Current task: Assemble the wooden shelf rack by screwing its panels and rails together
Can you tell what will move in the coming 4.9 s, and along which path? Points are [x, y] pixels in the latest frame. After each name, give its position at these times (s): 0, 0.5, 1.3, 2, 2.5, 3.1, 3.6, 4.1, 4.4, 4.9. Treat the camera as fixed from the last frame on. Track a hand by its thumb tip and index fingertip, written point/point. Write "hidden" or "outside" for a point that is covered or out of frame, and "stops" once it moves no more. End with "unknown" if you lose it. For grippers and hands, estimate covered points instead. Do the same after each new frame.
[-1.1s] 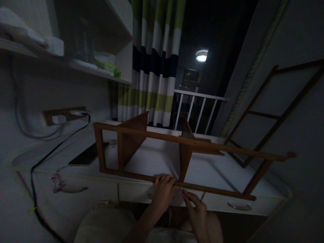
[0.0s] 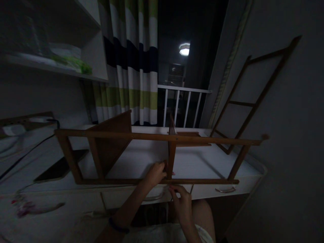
left hand: [169, 172]/[170, 169] [173, 172]/[172, 174] [169, 174]/[173, 173] [162, 177]/[163, 179] [170, 191]/[171, 196] [168, 186]/[169, 192] [168, 186]/[168, 194] [169, 185]/[169, 193] [170, 185]/[171, 191] [170, 186]/[171, 190]
right hand: [171, 188]/[169, 188] [171, 187]/[168, 187] [170, 187]/[170, 187] [183, 210]/[178, 203] [179, 203]/[173, 199] [179, 196]/[172, 191] [179, 196]/[172, 190] [178, 196]/[171, 190] [179, 197]/[172, 190] [180, 199]/[172, 190]

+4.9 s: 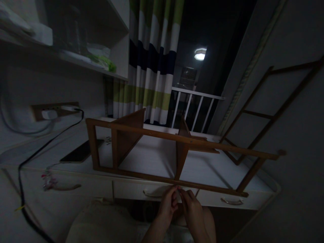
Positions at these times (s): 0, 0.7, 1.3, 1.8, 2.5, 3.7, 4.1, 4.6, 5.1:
right hand: [186, 200]/[178, 190] [186, 202]/[177, 190] [183, 196]/[179, 195] [181, 194]/[178, 195] [180, 198]/[179, 192] [177, 187]/[177, 191] [181, 189]/[180, 193] [181, 192]/[180, 194] [180, 199]/[178, 197]

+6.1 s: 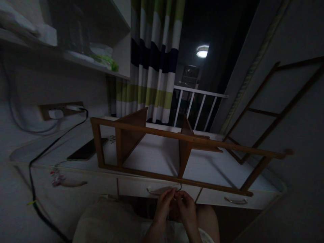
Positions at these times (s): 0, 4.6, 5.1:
left hand: [176, 190]/[176, 191] [178, 184]/[180, 189] unknown
right hand: [177, 194]/[175, 197] [187, 196]/[182, 196] [183, 194]/[179, 196]

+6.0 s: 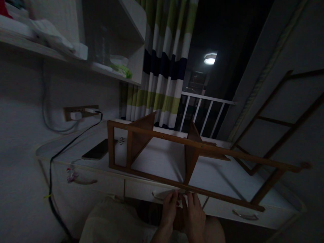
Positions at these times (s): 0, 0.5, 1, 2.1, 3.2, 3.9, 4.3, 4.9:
small metal hex key: [183, 194] [183, 190] [187, 193] [189, 198] [185, 195] [181, 194] [180, 191] [184, 189]
left hand: [178, 190]/[179, 197] [180, 186]/[181, 189] [186, 191]/[187, 194] [186, 190]/[187, 196] unknown
right hand: [185, 198]/[185, 195] [185, 193]/[183, 192] [189, 192]/[189, 197] [189, 204]/[191, 201] [182, 198]/[180, 202] [182, 198]/[181, 193] [185, 196]/[180, 192] [185, 190]/[186, 186]

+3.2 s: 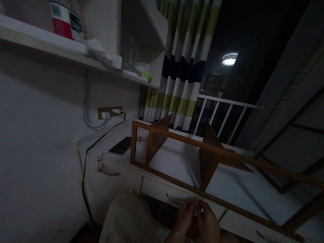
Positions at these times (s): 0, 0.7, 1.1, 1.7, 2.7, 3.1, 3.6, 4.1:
small metal hex key: [200, 200] [197, 198] [196, 195] [200, 194] [208, 200] [207, 203] [201, 201] [199, 198]
right hand: [198, 203]/[195, 207] [198, 203]/[197, 198] [201, 202]/[195, 197] [202, 195]/[202, 192] [211, 206]/[215, 203] [212, 212]/[210, 210] [200, 210]/[197, 210] [195, 201]/[192, 204]

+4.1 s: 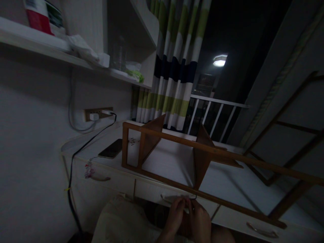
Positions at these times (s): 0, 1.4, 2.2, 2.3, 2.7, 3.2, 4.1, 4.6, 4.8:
small metal hex key: [193, 198] [194, 193] [201, 191] [202, 192] [203, 197] [205, 201] [197, 207] stops
left hand: [185, 197]/[187, 202] [192, 191]/[193, 196] [198, 197]/[202, 197] [199, 197]/[202, 197] [197, 201]/[198, 198] [199, 199]/[200, 204] [197, 198]/[196, 207] stops
right hand: [189, 201]/[186, 204] [196, 194]/[186, 201] [206, 198]/[203, 191] [206, 198]/[204, 192] [209, 200]/[209, 198] [208, 205]/[207, 204] [196, 211]/[193, 208] [196, 212]/[193, 209] [198, 214]/[193, 209]

